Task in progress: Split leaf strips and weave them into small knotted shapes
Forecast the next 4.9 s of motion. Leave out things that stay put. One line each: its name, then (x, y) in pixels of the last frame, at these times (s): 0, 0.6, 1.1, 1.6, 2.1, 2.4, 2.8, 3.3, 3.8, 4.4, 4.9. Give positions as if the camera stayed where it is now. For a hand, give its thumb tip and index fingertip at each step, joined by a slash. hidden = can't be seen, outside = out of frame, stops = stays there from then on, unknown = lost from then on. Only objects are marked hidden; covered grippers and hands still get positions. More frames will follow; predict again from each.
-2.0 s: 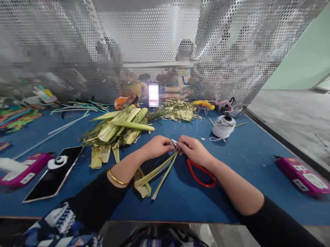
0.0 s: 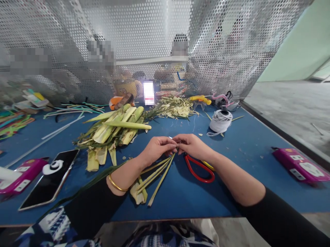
bunch of thin leaf strips: (163, 167) (161, 164) (161, 164) (161, 162) (161, 164) (162, 160) (163, 161) (163, 161) (164, 160) (161, 158) (160, 156)
left hand: (178, 146)/(177, 147) (175, 142)/(177, 140) (174, 141)/(174, 140) (175, 142)/(171, 140) (175, 145)/(174, 143) (173, 143)/(174, 141) (170, 142)/(173, 141) (172, 140)/(172, 143) (172, 139)/(171, 142) (161, 137)/(162, 141) (164, 132)/(162, 138)
right hand: (176, 147)/(171, 146) (175, 143)/(175, 146) (176, 139)/(176, 143) (174, 144)/(174, 147) (173, 141)/(172, 137) (172, 141)/(174, 139) (172, 144)/(174, 140) (172, 145)/(172, 145) (173, 140)/(175, 144) (177, 141)/(179, 144) (175, 139)/(177, 144)

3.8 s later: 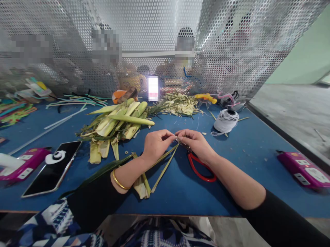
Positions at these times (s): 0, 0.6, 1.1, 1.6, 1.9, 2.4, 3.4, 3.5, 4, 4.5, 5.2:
bunch of thin leaf strips: (167, 156) (163, 154) (163, 153) (163, 156) (163, 157) (163, 162) (167, 165) (167, 165) (167, 164) stops
left hand: (176, 137)/(174, 140) (164, 133)/(165, 138) (169, 128)/(166, 135) (170, 130)/(167, 136) (170, 130)/(167, 136) (175, 135)/(175, 138) (181, 141)/(178, 142) (180, 140)/(178, 142) (179, 141)/(177, 141) (180, 141)/(177, 142) (180, 144)/(178, 142)
right hand: (177, 138)/(179, 141) (181, 138)/(183, 142) (179, 137)/(181, 141) (181, 142)/(181, 146) (181, 143)/(181, 146) (178, 139)/(180, 142) (180, 140)/(177, 140) (180, 142)/(178, 142) (180, 140)/(182, 143) (179, 143)/(181, 146) (177, 141)/(175, 131)

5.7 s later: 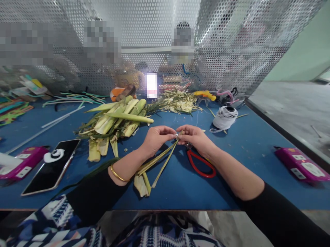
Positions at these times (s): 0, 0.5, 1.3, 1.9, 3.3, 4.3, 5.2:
red and yellow scissors: (194, 155) (194, 155) (194, 155) (194, 155) (194, 155) (194, 155) (191, 147)
bunch of thin leaf strips: (164, 156) (164, 156) (164, 157) (164, 157) (164, 159) (156, 149) (145, 136)
left hand: (177, 136)/(176, 134) (173, 135)/(175, 137) (173, 135)/(174, 137) (171, 132)/(173, 136) (172, 130)/(170, 136) (174, 129)/(174, 131) (161, 118)/(158, 123)
right hand: (176, 137)/(177, 132) (174, 137)/(176, 135) (174, 138)/(175, 139) (179, 134)/(179, 138) (173, 137)/(174, 135) (178, 131)/(176, 132) (198, 151)/(194, 146)

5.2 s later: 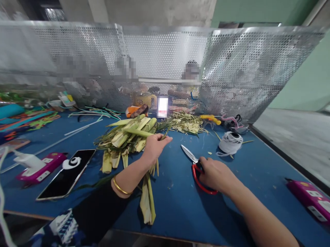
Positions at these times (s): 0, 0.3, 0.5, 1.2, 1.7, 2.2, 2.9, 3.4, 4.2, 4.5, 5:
red and yellow scissors: (199, 168) (197, 164) (197, 156) (199, 168) (199, 168) (199, 165) (201, 161) (198, 162) (198, 166) stops
bunch of thin leaf strips: (157, 152) (157, 153) (157, 153) (157, 149) (161, 149) (161, 150) (163, 159) (172, 165) (206, 176) (198, 150) (191, 145)
left hand: (173, 138)/(169, 141) (172, 139)/(170, 143) (172, 139)/(169, 143) (168, 137)/(166, 144) (170, 140)/(170, 145) (172, 141)/(171, 145) (169, 135)/(175, 140) (175, 142)/(181, 146) (189, 155)/(193, 158) (186, 159)/(190, 161) (194, 164)/(195, 169)
right hand: (205, 174)/(202, 168) (198, 168)/(192, 158) (193, 166)/(187, 155) (203, 148)/(182, 168) (200, 148)/(180, 167) (196, 149)/(183, 165) (189, 159)/(190, 158) (191, 160)/(190, 155) (192, 158)/(194, 166) (190, 162)/(189, 157) (192, 154)/(196, 158)

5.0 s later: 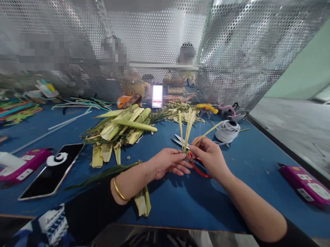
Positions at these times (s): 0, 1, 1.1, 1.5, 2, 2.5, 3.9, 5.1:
bunch of thin leaf strips: (187, 136) (189, 141) (189, 143) (187, 143) (186, 144) (183, 146) (178, 144) (184, 151)
left hand: (189, 155)/(191, 160) (192, 154)/(191, 160) (194, 158)/(192, 163) (182, 148)/(184, 150) (184, 148)/(185, 152) (180, 144)/(182, 146) (178, 139)/(181, 142) (194, 152)/(190, 158)
right hand: (188, 145)/(192, 149) (191, 141)/(191, 146) (190, 143)/(193, 152) (190, 146)/(191, 150) (192, 145)/(193, 147) (189, 146)/(189, 151) (186, 149)/(186, 152) (186, 143)/(185, 139)

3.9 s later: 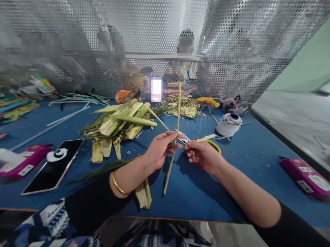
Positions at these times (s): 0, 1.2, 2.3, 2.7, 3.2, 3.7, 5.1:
bunch of thin leaf strips: (177, 138) (184, 145) (171, 143) (180, 141) (181, 141) (180, 142) (186, 140)
left hand: (178, 134)/(181, 136) (194, 146)/(190, 152) (172, 132)/(177, 135) (181, 135)/(186, 141) (178, 137)/(186, 139) (179, 139)/(185, 144) (187, 142)/(188, 149)
right hand: (186, 143)/(186, 146) (186, 137)/(185, 133) (179, 153)/(175, 149) (194, 139)/(190, 141) (184, 138)/(188, 146) (188, 148)/(182, 147) (190, 138)/(190, 135)

